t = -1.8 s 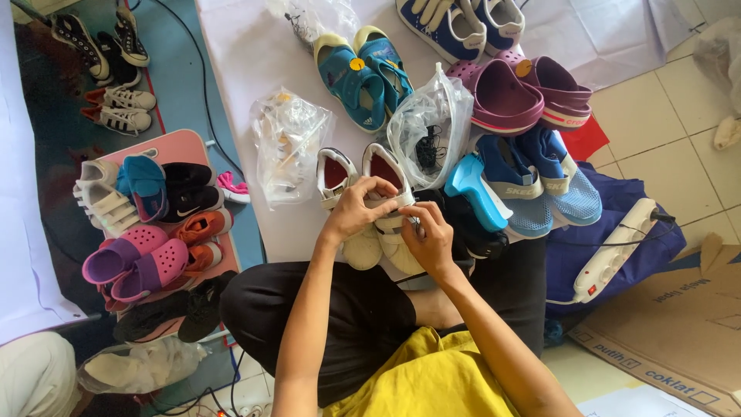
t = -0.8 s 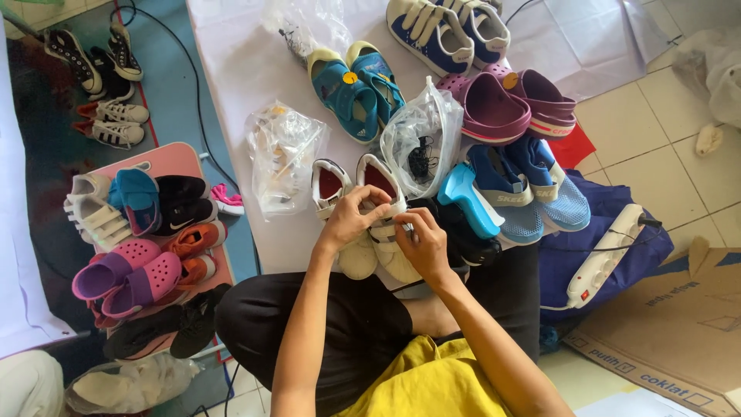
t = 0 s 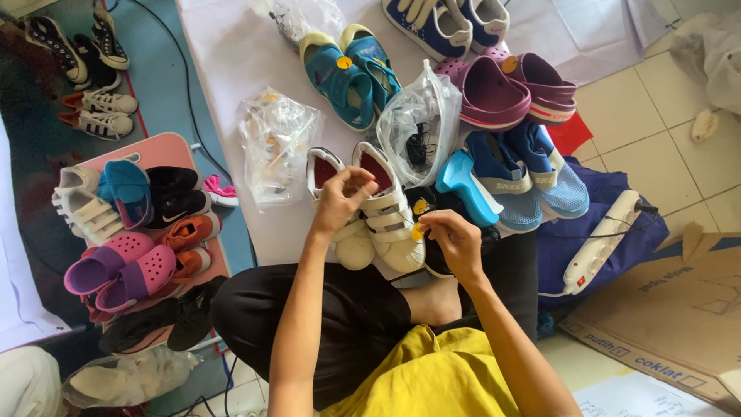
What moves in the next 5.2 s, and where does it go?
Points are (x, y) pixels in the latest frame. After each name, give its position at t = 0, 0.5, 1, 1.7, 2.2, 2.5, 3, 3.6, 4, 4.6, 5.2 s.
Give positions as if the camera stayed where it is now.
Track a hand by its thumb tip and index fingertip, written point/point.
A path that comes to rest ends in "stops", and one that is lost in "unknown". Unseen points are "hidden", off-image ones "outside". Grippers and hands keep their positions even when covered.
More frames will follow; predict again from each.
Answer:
small round yellow tag: (418, 232) (413, 228) (405, 217) (404, 211) (407, 212) (408, 212) (410, 212) (411, 216) stops
left hand: (379, 187)/(375, 179) (369, 181)/(367, 174) (381, 192)/(375, 186) (399, 215)/(395, 205) (403, 221)/(400, 212) (404, 220)/(401, 211) (407, 218)/(406, 213) (410, 218)/(410, 215) stops
right hand: (433, 220)/(420, 217) (426, 222)/(415, 217) (420, 218)/(415, 212) (424, 214)/(418, 210) (422, 217)/(414, 208) (415, 219)/(410, 213) stops

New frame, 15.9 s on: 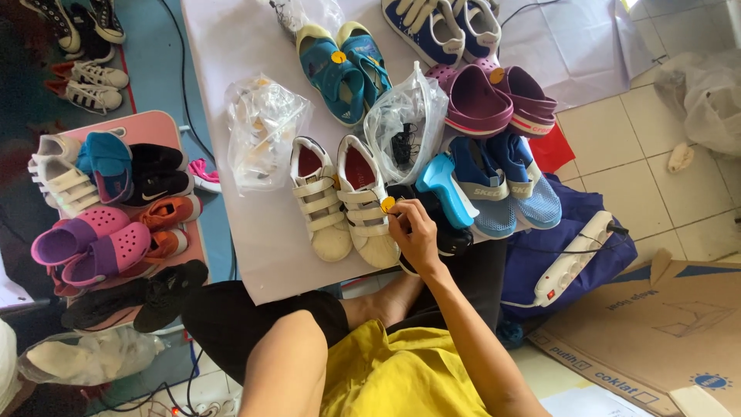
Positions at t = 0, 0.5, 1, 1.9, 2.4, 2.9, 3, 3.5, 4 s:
small round yellow tag: (388, 205) (387, 206) (390, 212) (400, 207) stops
right hand: (391, 214)/(391, 211) (390, 214)/(390, 212) (395, 219)/(395, 216) (399, 214)/(398, 212) (409, 205)/(408, 199) (408, 207)/(408, 201) stops

